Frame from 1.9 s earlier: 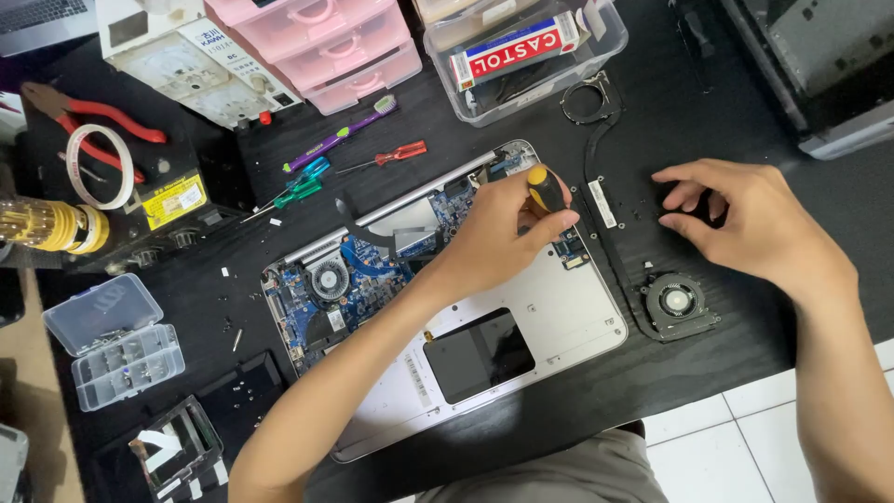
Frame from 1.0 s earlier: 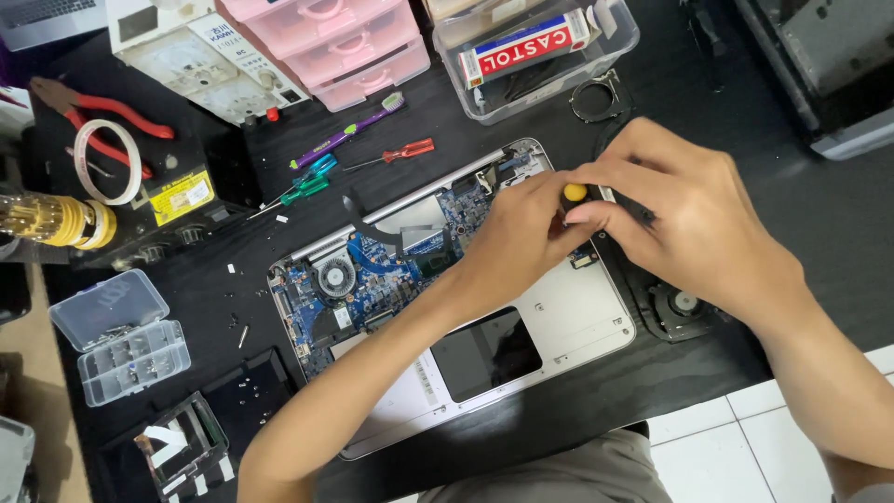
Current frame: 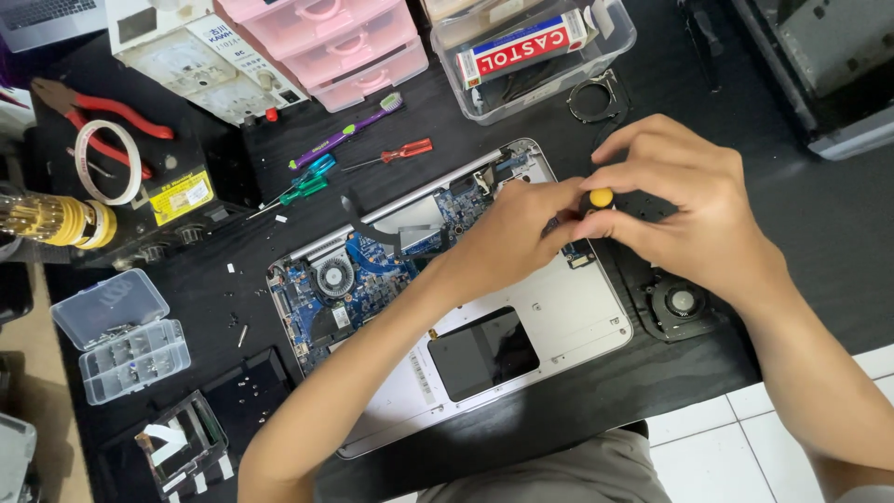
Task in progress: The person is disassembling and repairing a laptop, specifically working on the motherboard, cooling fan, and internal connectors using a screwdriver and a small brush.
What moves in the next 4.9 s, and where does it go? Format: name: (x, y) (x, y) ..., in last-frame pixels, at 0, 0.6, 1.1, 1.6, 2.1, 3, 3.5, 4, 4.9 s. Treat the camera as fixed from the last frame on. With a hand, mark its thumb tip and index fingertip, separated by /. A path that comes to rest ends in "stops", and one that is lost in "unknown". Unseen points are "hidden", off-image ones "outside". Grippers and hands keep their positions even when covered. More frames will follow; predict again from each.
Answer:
yellow and black screwdriver: (592, 204) (594, 207) (590, 205) (584, 204) (594, 198) (594, 206) (590, 203) (571, 192) (572, 196)
left hand: (595, 224)/(594, 215) (594, 232)/(612, 214) (603, 226)/(600, 214) (616, 232)/(570, 213) (597, 222)/(604, 209) (608, 224)/(566, 218) (615, 240)/(596, 199) (596, 224)/(570, 207) (598, 229)/(568, 215)
right hand: (570, 229)/(585, 187) (605, 199)/(576, 201) (591, 221)/(563, 184) (582, 207)/(566, 193) (601, 190)/(572, 172) (578, 221)/(571, 195) (591, 203)/(570, 180) (623, 218)/(591, 161) (604, 189)/(597, 186)

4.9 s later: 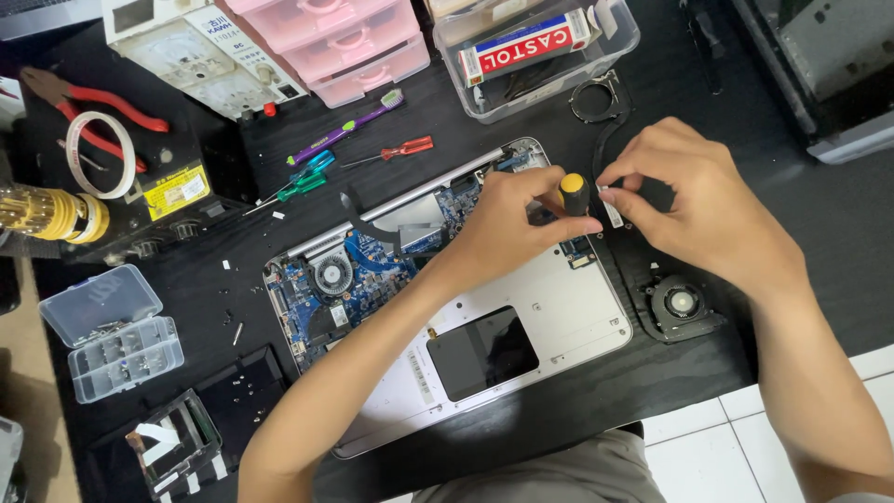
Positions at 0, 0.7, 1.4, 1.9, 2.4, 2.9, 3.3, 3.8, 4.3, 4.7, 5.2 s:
yellow and black screwdriver: (574, 197) (582, 209) (518, 166) (503, 160) (518, 158) (554, 188) (564, 192) (551, 203) (600, 249) (580, 219) (458, 159)
left hand: (600, 230)/(570, 216) (607, 236)/(565, 217) (554, 190)/(529, 184) (541, 182)/(520, 179) (546, 188)/(542, 178) (579, 213)/(582, 204) (586, 217)/(586, 208) (547, 220)/(574, 215) (547, 239)/(565, 251) (567, 228)/(573, 229) (461, 173)/(452, 181)
right hand: (607, 190)/(599, 187) (618, 181)/(605, 175) (585, 238)/(582, 235) (585, 240)/(601, 245) (687, 216)/(684, 211) (681, 214)/(676, 208) (676, 215)/(672, 209) (673, 214)/(672, 203) (671, 215)/(670, 201) (677, 216)/(674, 202) (614, 305)/(623, 287)

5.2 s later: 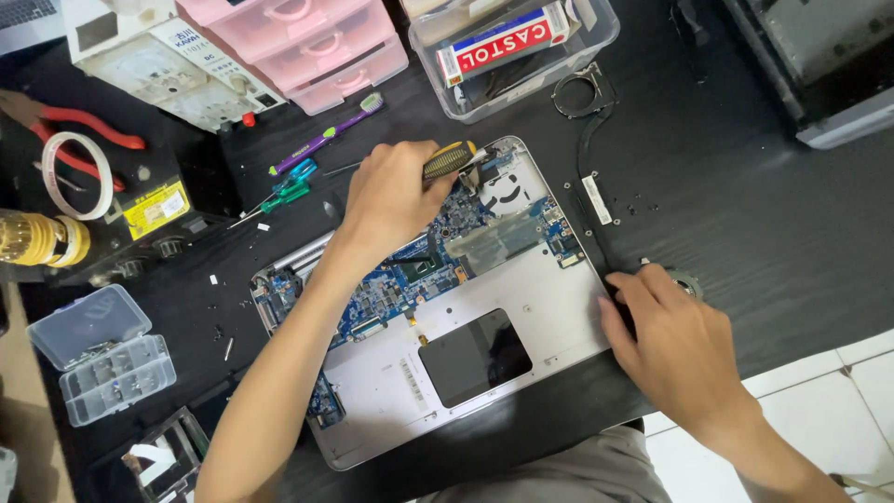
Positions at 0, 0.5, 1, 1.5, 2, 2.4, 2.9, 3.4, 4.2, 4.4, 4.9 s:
yellow and black screwdriver: (441, 162) (437, 157) (431, 146) (408, 137) (404, 134) (406, 132) (429, 141) (410, 142) (404, 157) (405, 157) (409, 166)
opened silver laptop with blue motherboard: (437, 300) (437, 303) (435, 304) (430, 302) (427, 300) (429, 300) (434, 303) (427, 306) (420, 315) stops
left hand: (446, 176)/(437, 185) (466, 172)/(431, 189) (471, 181)/(439, 184) (462, 184)/(419, 179) (460, 185)/(417, 179) (462, 185)/(416, 177) (470, 180)/(442, 182) (467, 190)/(415, 179) (463, 205)/(396, 202) (466, 204)/(391, 199) (470, 210)/(421, 209)
right hand: (607, 303)/(616, 284) (613, 289)/(611, 289) (614, 307)/(618, 306) (632, 319)/(626, 320) (636, 317)/(632, 319) (634, 315)/(630, 317) (620, 306)/(616, 292) (618, 307)/(616, 286) (625, 316)/(622, 294) stops

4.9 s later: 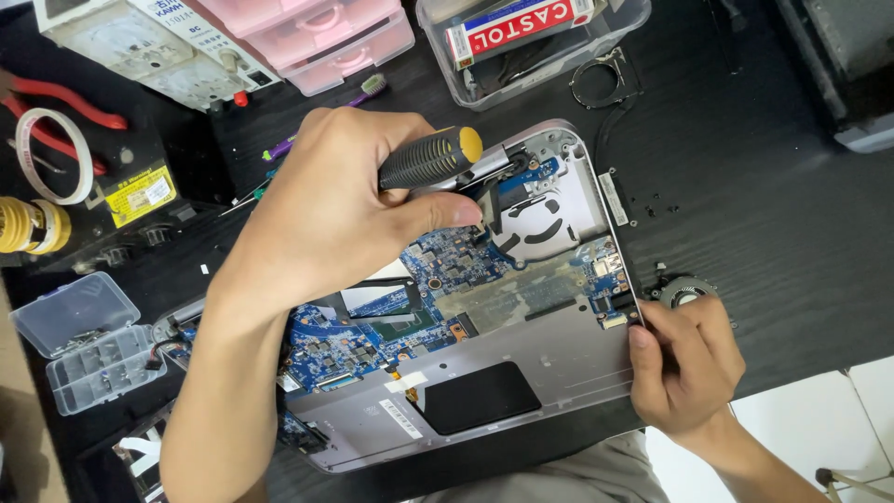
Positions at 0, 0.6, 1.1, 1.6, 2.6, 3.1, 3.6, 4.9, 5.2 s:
yellow and black screwdriver: (418, 161) (449, 138) (461, 152) (455, 156) (388, 183) (393, 177) (547, 179) (576, 186) (580, 188)
opened silver laptop with blue motherboard: (425, 326) (433, 304) (435, 306) (438, 318) stops
left hand: (484, 211)/(430, 209) (487, 180)/(449, 183) (488, 181)/(442, 190) (485, 185)/(424, 185) (407, 212)/(370, 217) (416, 201)/(378, 206) (590, 205)/(576, 206) (587, 200)/(555, 215) (590, 219)/(590, 201)
right hand: (645, 330)/(642, 305) (614, 287)/(613, 278) (619, 280)/(608, 277) (609, 288)/(609, 285) (608, 285)/(610, 279) (608, 285)/(609, 279) (660, 200)/(660, 186) (548, 212)/(537, 163) (593, 180)/(548, 164)

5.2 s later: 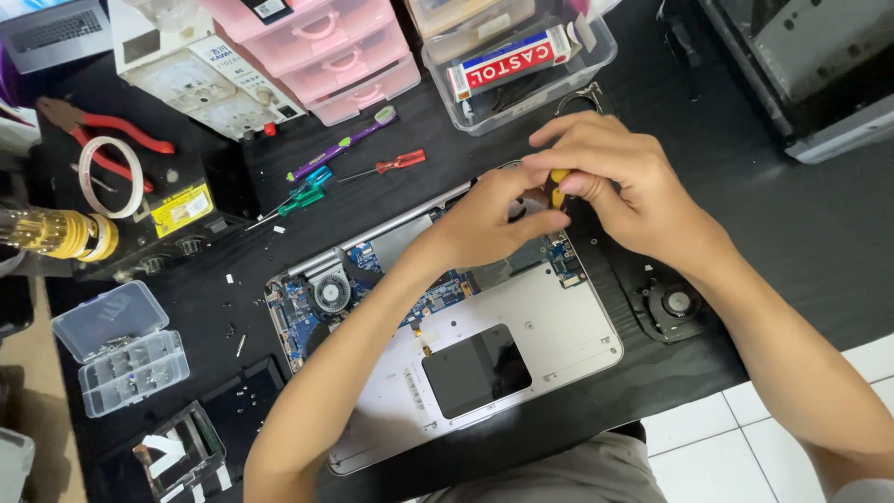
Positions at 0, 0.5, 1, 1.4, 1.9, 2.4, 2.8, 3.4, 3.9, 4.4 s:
yellow and black screwdriver: (556, 187) (556, 186) (553, 189) (550, 190) (553, 183) (549, 188) (554, 180) (554, 178) (558, 179) (599, 151)
left hand: (568, 217)/(569, 203) (574, 203)/(551, 210) (582, 222)/(557, 199) (582, 218)/(547, 199) (562, 208)/(561, 199) (563, 207)/(561, 188) (568, 209)/(566, 186) (581, 222)/(570, 172) (575, 226)/(564, 200) (560, 237)/(575, 188)
right hand: (562, 175)/(526, 165) (557, 208)/(518, 167) (545, 186)/(536, 182) (543, 191)/(530, 185) (558, 174)/(532, 172) (550, 203)/(523, 170) (552, 197)/(528, 156) (545, 184)/(526, 155) (548, 194)/(534, 158) (609, 149)/(600, 112)

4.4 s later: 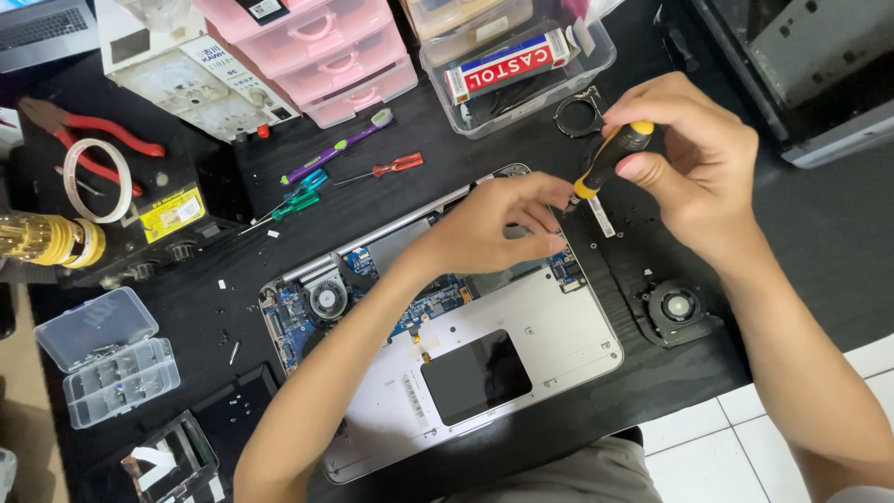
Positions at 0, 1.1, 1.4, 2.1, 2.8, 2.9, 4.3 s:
yellow and black screwdriver: (606, 159) (730, 93) (542, 282) (210, 301) (157, 314) (154, 318) (376, 378)
left hand: (563, 245)/(578, 195) (616, 179)/(627, 181) (543, 300)/(523, 170) (222, 300)/(211, 282) (179, 301)/(186, 294) (185, 303)/(190, 299) (343, 335)/(358, 342)
right hand: (617, 158)/(607, 120) (761, 100)/(775, 41) (550, 304)/(510, 255) (417, 455)/(408, 458) (412, 433)/(384, 442) (414, 433)/(385, 441) (399, 435)/(383, 438)

